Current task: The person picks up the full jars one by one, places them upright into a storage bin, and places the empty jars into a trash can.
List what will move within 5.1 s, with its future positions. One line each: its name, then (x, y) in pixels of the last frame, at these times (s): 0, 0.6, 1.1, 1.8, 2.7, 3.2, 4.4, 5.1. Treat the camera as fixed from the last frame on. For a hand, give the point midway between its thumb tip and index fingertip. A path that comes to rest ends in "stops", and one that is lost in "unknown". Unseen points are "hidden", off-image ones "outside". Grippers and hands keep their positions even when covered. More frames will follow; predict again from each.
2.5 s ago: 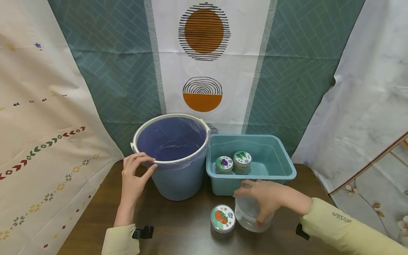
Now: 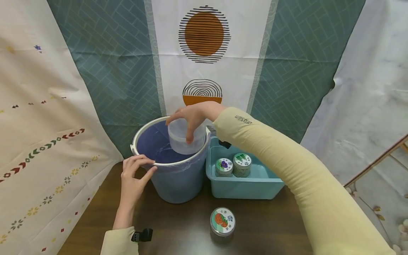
wide clear plastic jar: (186, 135) (184, 143) (184, 145) hidden hidden hidden hidden hidden
right hand: (174, 134) (172, 142) (172, 143) (172, 137) (182, 129) (195, 132) (212, 179) (212, 205)

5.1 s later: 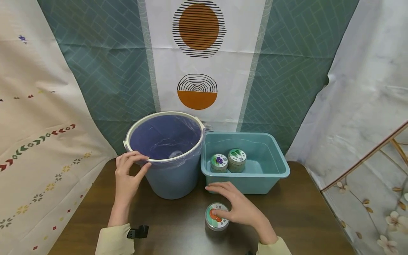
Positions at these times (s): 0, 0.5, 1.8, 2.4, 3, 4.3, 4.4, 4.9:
clear jar with orange fruit lid: (217, 220) (216, 220) (216, 221) (214, 220) (209, 206) (182, 131) stops
right hand: (207, 201) (205, 215) (207, 219) (207, 217) (202, 204) (174, 132) (174, 129) (177, 128)

